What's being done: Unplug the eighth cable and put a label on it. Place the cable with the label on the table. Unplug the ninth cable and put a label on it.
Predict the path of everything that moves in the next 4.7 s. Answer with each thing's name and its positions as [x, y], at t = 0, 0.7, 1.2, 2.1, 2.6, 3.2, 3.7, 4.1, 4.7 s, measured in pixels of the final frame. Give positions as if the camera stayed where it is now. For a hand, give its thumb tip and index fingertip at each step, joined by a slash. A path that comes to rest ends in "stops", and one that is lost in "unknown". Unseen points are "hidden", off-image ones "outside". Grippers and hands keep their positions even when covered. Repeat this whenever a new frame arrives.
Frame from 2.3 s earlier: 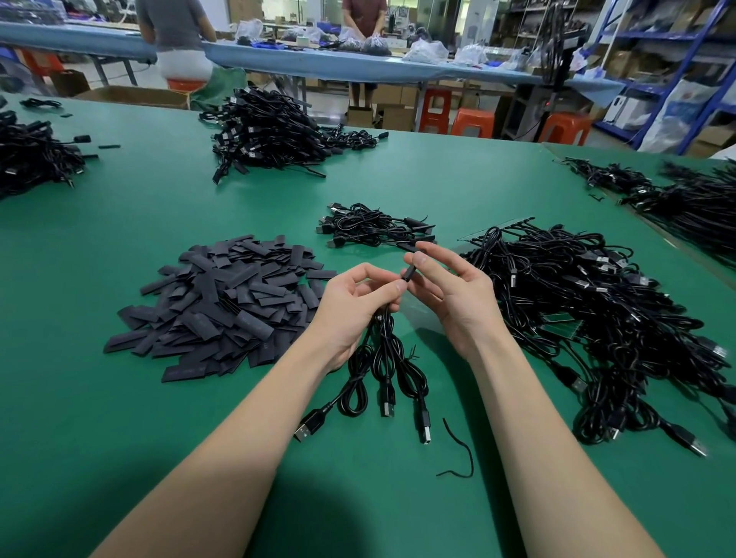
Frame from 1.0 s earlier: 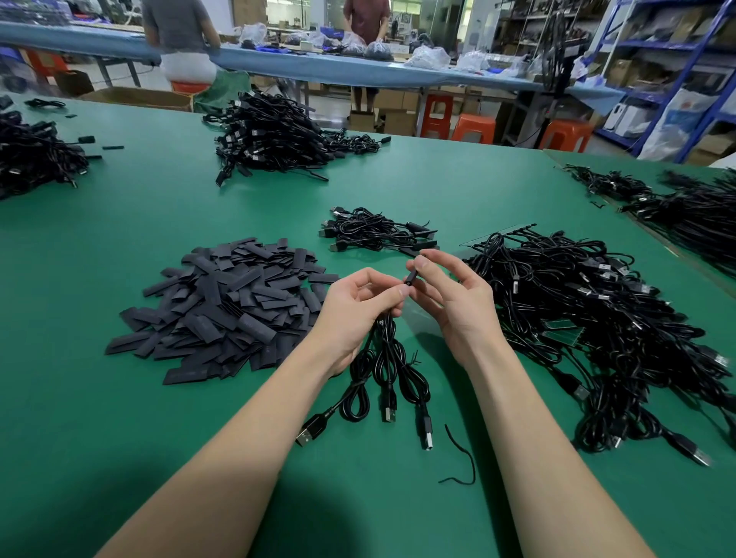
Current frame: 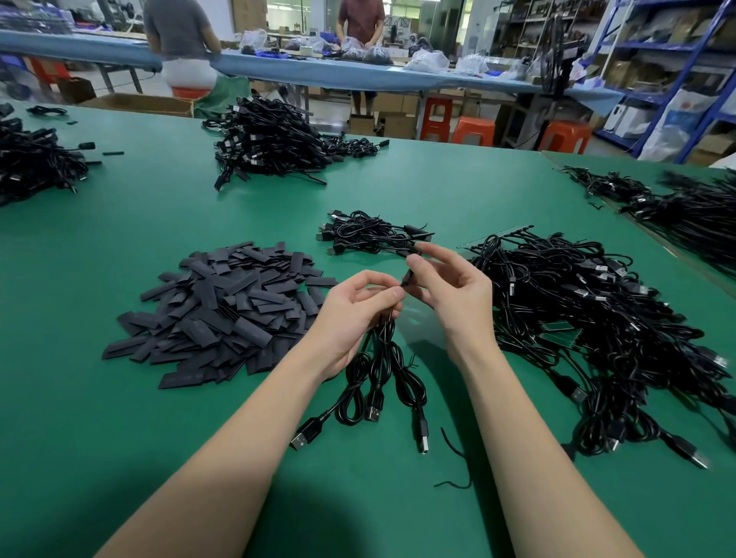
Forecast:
coiled black USB cable: [381, 354] [382, 323] [387, 203] [389, 231] stops
coiled black USB cable: [408, 383] [409, 382] [408, 380] [405, 380] [407, 349] [408, 357] [410, 365] [412, 370] [397, 350]
coiled black USB cable: [352, 392] [355, 393] [355, 389] [355, 389] [367, 362] [366, 370] [366, 380] stops
flat black label sleeve: [408, 276] [399, 244] [446, 199] [434, 234] stops
left hand: [401, 295]/[399, 288] [386, 278]/[386, 269] [358, 268]/[379, 274] [353, 260]/[363, 261] [373, 265]/[380, 266] [380, 272]/[391, 267] [386, 279]/[397, 275] [389, 281]/[400, 278] [402, 282]/[395, 264]
right hand: [412, 262]/[417, 249] [388, 301]/[390, 294] [389, 204]/[388, 205] [380, 333]/[386, 314] [391, 284]/[393, 275] [383, 260]/[385, 268] [393, 270]/[392, 276] [393, 273]/[395, 279] [409, 255]/[409, 264]

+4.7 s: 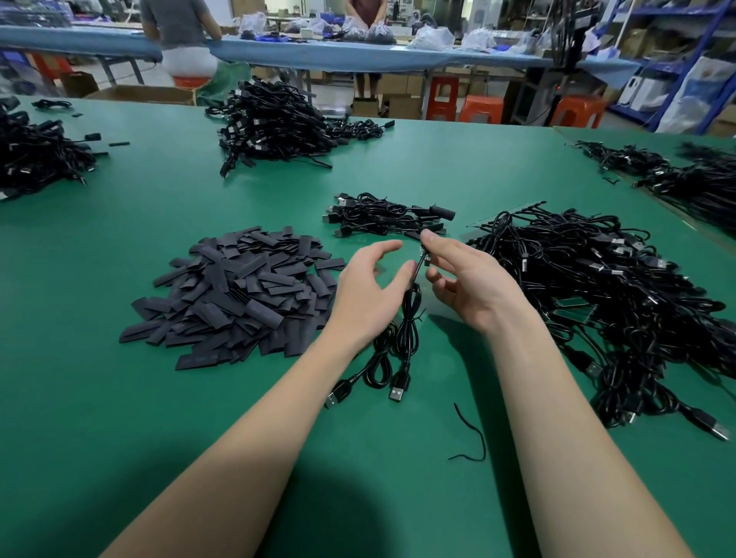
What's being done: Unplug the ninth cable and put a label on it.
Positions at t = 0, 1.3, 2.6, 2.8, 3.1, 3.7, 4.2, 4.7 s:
coiled black USB cable: [407, 328] [403, 340] [401, 343] [401, 347] [401, 348] [401, 358] [400, 361] [403, 339]
flat black label sleeve: hidden [326, 275] [447, 231] [440, 234] [441, 239] [447, 260] [439, 262] [451, 251]
left hand: [411, 260]/[404, 243] [402, 273]/[407, 254] [405, 263]/[418, 272] [407, 266]/[417, 276] [408, 269]/[415, 279] [419, 284]/[420, 292] [419, 279]/[425, 289] [421, 279]/[418, 272]
right hand: [418, 233]/[418, 242] [327, 269]/[325, 262] [444, 229]/[442, 222] [430, 236]/[433, 229] [428, 243]/[433, 234] [445, 261]/[440, 253] [434, 266]/[427, 257] [445, 248]/[442, 249]

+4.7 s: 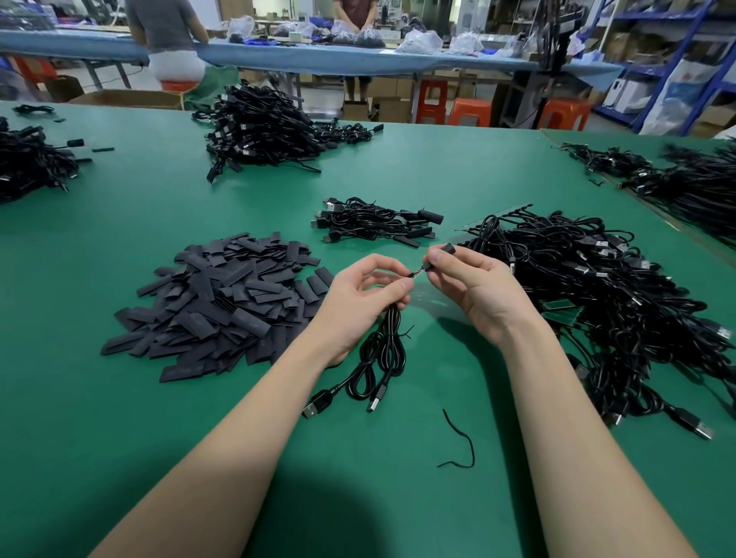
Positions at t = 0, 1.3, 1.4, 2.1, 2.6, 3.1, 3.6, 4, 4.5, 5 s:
coiled black USB cable: [391, 345] [388, 345] [387, 345] [387, 343] [388, 344] [387, 344] [387, 339] [386, 339] [386, 339] [398, 321]
flat black label sleeve: [438, 257] [429, 262] [427, 262] [422, 263] [426, 265] [423, 268] [414, 259] [411, 258] [408, 259] [423, 248]
right hand: [431, 254]/[429, 254] [419, 266]/[414, 264] [418, 265]/[412, 262] [415, 263]/[407, 263] [421, 261]/[416, 264] [417, 265]/[410, 268] [413, 253]/[413, 234] [411, 248]/[412, 233] [409, 248]/[410, 235] [430, 238]/[434, 227]

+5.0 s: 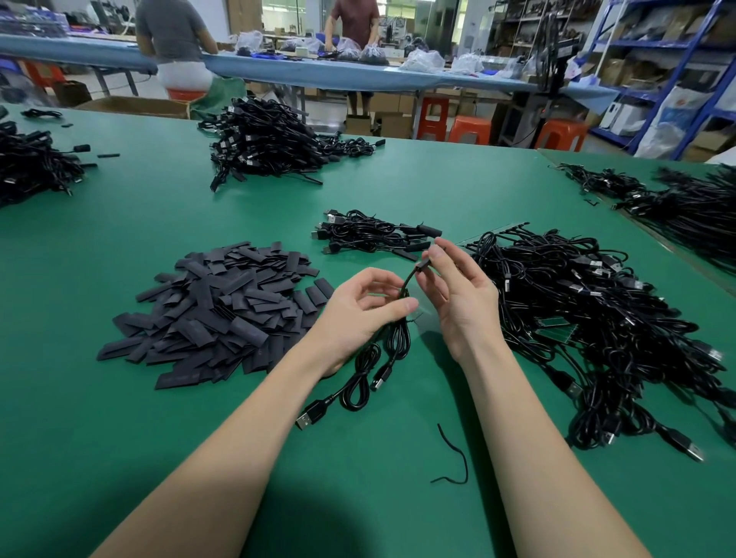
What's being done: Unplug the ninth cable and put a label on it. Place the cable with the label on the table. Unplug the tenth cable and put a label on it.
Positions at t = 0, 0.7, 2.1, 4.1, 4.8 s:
coiled black USB cable: [396, 334] [382, 233] [375, 237] stops
coiled black USB cable: [359, 380] [358, 380] [365, 382] [377, 375] [370, 372]
flat black label sleeve: [422, 262] hidden [409, 245] hidden hidden
flat black label sleeve: hidden hidden hidden [315, 264] [417, 272]
left hand: [414, 305]/[402, 287] [383, 237]/[393, 229] [378, 263]/[378, 289] [393, 307]/[397, 291] [399, 294]/[402, 281]
right hand: [429, 253]/[433, 242] [447, 254]/[435, 259] [388, 324]/[401, 294] [328, 254]/[309, 258] [422, 274]/[410, 269]

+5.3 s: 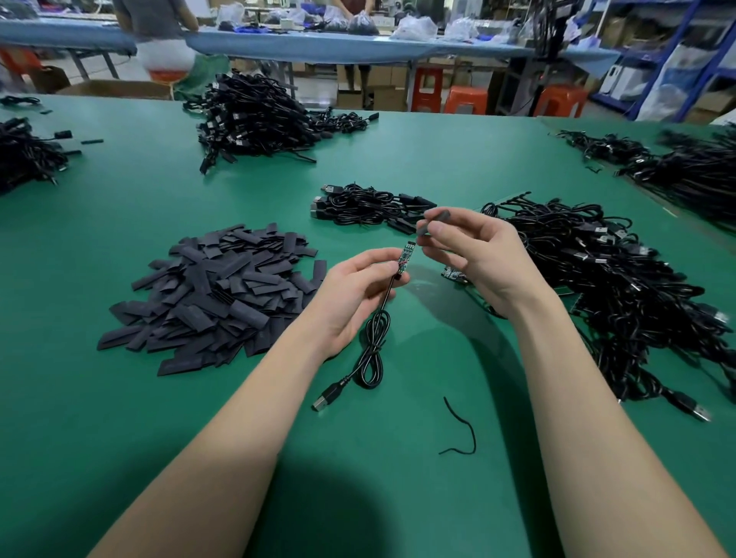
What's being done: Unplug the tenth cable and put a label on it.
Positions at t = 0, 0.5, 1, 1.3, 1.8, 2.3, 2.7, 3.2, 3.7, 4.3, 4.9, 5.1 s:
coiled black USB cable: [371, 350] [369, 349] [364, 355] [363, 355] [364, 349] [369, 336] [369, 337] [370, 342] [371, 337] [369, 339] [368, 330] [367, 330]
flat black label sleeve: [434, 223] [426, 232] [430, 248] [430, 249] [424, 254] [432, 245] [429, 247] [424, 256] [426, 255] [426, 259] [410, 251] [411, 251]
left hand: [395, 267]/[403, 255] [394, 267]/[405, 257] [402, 277]/[407, 260] [401, 278]/[404, 261] [402, 273]/[401, 260] [409, 277]/[406, 263] [408, 277]/[408, 266] [411, 280]/[402, 271] [411, 277]/[403, 271] [411, 281]/[402, 279] [402, 268]/[394, 267] [403, 267]/[395, 267]
right hand: [431, 231]/[426, 221] [425, 239]/[420, 229] [428, 254]/[422, 246] [433, 258]/[422, 245] [427, 259]/[417, 251] [432, 250]/[425, 245] [428, 250]/[423, 247] [426, 260]/[414, 258] [423, 258]/[417, 253] [422, 266]/[414, 260] [409, 241]/[406, 220] [409, 240]/[406, 220]

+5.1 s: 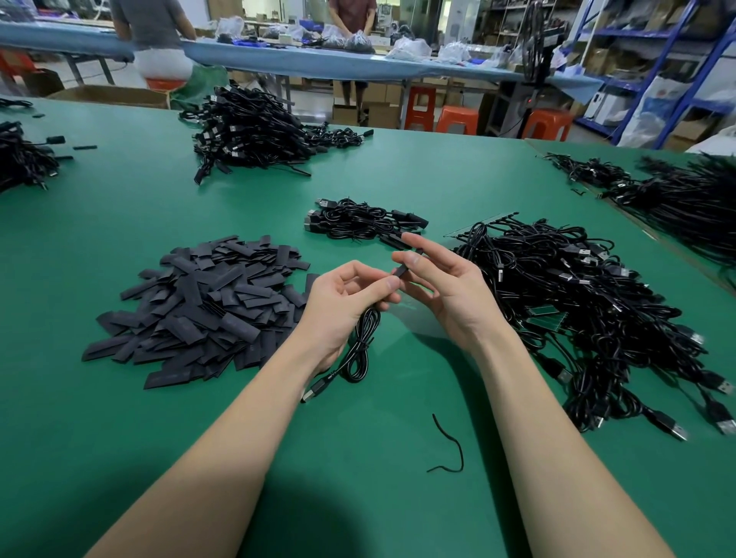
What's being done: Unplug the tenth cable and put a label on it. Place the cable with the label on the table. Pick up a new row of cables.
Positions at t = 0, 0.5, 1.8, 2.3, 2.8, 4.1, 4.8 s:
coiled black USB cable: [359, 345] [362, 344] [369, 337] [348, 269] [359, 231] stops
flat black label sleeve: [404, 268] [400, 265] [405, 260] [401, 247] [403, 253] [412, 256] [412, 256]
row of black cables on a circuit strip: hidden hidden [500, 244] [500, 244] [500, 244] [495, 246] [539, 172]
left hand: [395, 284]/[387, 283] [394, 283]/[387, 281] [396, 282]/[391, 282] [383, 249]/[390, 247] [383, 243]/[378, 221] [412, 265]/[404, 271] [411, 264]/[403, 269]
right hand: [402, 258]/[399, 238] [395, 254]/[398, 230] [406, 248]/[408, 238] [431, 244]/[433, 241] [421, 256]/[426, 250] [470, 240]/[491, 215] [491, 136]/[534, 121]

